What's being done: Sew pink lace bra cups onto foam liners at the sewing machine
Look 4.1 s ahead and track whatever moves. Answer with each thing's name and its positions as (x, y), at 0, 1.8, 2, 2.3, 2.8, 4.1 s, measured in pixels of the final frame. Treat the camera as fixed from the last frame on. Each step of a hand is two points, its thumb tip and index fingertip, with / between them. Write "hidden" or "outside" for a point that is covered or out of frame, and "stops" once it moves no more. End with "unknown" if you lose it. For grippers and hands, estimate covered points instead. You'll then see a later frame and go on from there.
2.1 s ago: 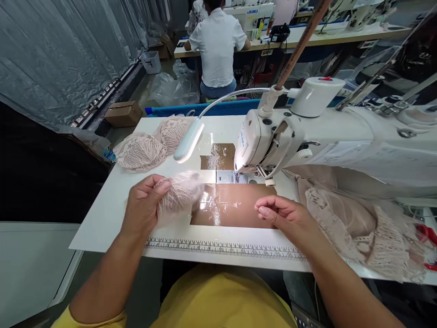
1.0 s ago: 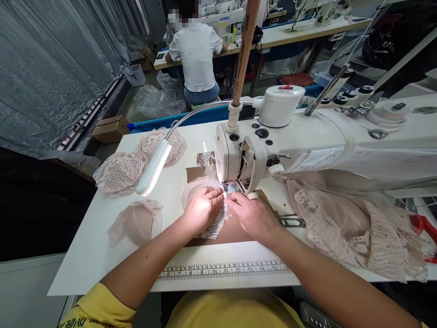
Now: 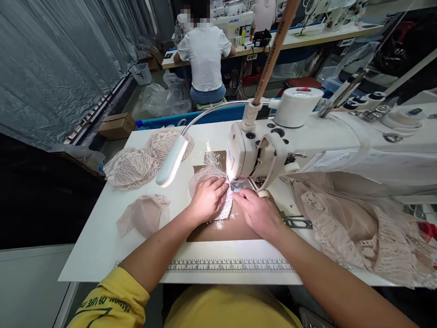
pink lace bra cup with foam liner: (210, 191) (155, 213) stops
pink lace bra cup with foam liner: hidden hidden (201, 262) (218, 265) (225, 304) (239, 261)
left hand: (225, 195)/(229, 185) (180, 236)/(175, 212) (207, 307)/(221, 262) (182, 259)/(192, 252) (207, 310)/(214, 249) (208, 323)/outside

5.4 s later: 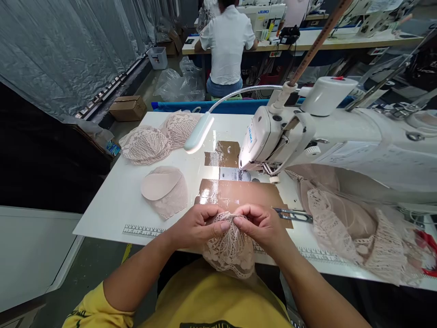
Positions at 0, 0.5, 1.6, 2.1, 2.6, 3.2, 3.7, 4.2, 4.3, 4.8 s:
pink lace bra cup with foam liner: (229, 246) (216, 213) (219, 180) (219, 175) (218, 174) (228, 214) (225, 207) (221, 196) (221, 196) (218, 195)
left hand: (229, 225)/(224, 232) (201, 189)/(198, 195) (241, 187)/(245, 185) (237, 183)/(240, 178) (223, 185)/(233, 180) (236, 206)/(243, 195) (232, 196)/(241, 182) (230, 198)/(236, 194) (232, 199)/(230, 199) (227, 198)/(227, 202)
right hand: (234, 218)/(235, 223) (253, 206)/(246, 200) (253, 194)/(239, 188) (253, 194)/(239, 186) (251, 192)/(239, 185) (252, 194)/(240, 187) (252, 192)/(242, 186) (257, 191)/(245, 187) (258, 192)/(246, 187) (248, 202)/(239, 194)

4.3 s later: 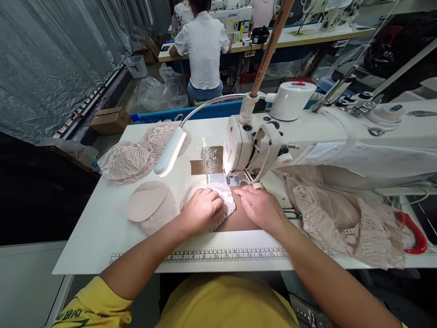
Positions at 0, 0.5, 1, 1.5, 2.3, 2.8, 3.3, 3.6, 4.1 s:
pink lace bra cup with foam liner: (210, 206) (207, 206) (208, 206) (208, 206) (207, 206) (205, 195) (202, 185) (201, 179) (201, 177)
left hand: (222, 208)/(220, 208) (217, 208)/(217, 212) (219, 211)/(220, 210) (222, 216)/(232, 210) (219, 211)/(229, 200) (215, 200)/(227, 188) (217, 197)/(229, 190) (215, 190)/(228, 185) (214, 186)/(226, 181)
right hand: (247, 196)/(235, 192) (237, 209)/(228, 202) (247, 220)/(234, 215) (249, 220)/(234, 214) (249, 216)/(237, 212) (244, 206)/(236, 207) (243, 196)/(232, 193) (243, 195)/(229, 186) (240, 193)/(229, 187)

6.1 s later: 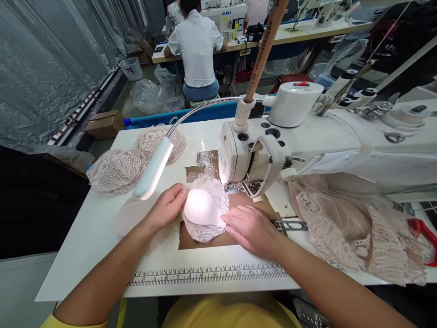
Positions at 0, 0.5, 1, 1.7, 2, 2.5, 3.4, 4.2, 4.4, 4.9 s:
pink lace bra cup with foam liner: (205, 210) (205, 209) (206, 208) (206, 209) (206, 208) (205, 209) (206, 205) (203, 193) stops
left hand: (191, 190)/(192, 197) (212, 205)/(212, 199) (213, 206)/(212, 205) (212, 205)/(209, 208) (196, 196)/(191, 191) (220, 213)/(224, 207) (222, 208)/(228, 198) (220, 201)/(226, 192) (220, 200)/(225, 191) (221, 210)/(226, 199)
right hand: (228, 225)/(224, 223) (237, 216)/(230, 217) (242, 210)/(233, 212) (240, 210)/(229, 210) (239, 212)/(229, 213) (242, 210)/(230, 209) (240, 204)/(227, 197) stops

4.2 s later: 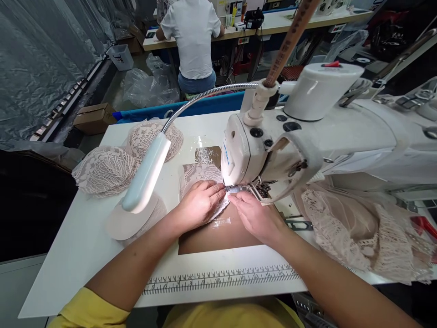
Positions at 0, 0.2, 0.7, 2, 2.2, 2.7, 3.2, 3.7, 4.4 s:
pink lace bra cup with foam liner: (203, 193) (202, 191) (202, 191) (200, 191) (199, 191) (198, 190) (197, 189) (196, 188) (194, 176)
left hand: (221, 201)/(227, 192) (221, 201)/(226, 190) (223, 212)/(228, 199) (225, 208)/(229, 196) (223, 207)/(227, 198) (222, 212)/(226, 209) (223, 212)/(229, 205) (222, 211)/(229, 202) (208, 190)/(213, 180)
right hand: (241, 204)/(227, 196) (240, 203)/(226, 195) (241, 202)/(229, 196) (242, 204)/(229, 197) (242, 204)/(229, 194) (240, 208)/(228, 205) (242, 206)/(229, 201) stops

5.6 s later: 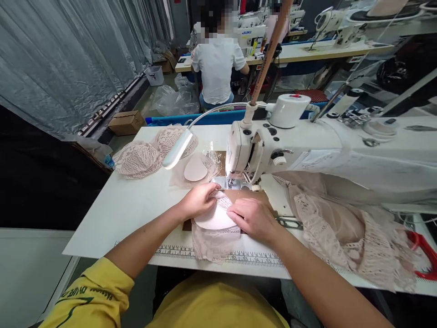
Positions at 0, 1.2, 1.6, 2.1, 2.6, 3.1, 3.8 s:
pink lace bra cup with foam liner: (215, 223) (217, 217) (213, 211) (210, 205) (211, 205) (210, 204) (211, 200)
left hand: (214, 199)/(222, 191) (224, 201)/(229, 190) (222, 198)/(229, 188) (226, 204)/(228, 198) (226, 203)/(228, 198) (223, 200)/(230, 197) (222, 196)/(231, 192)
right hand: (231, 211)/(236, 221) (234, 202)/(231, 194) (233, 200)/(231, 190) (244, 197)/(233, 194) (241, 198)/(231, 196) (241, 199)/(230, 193) (239, 196)/(231, 190)

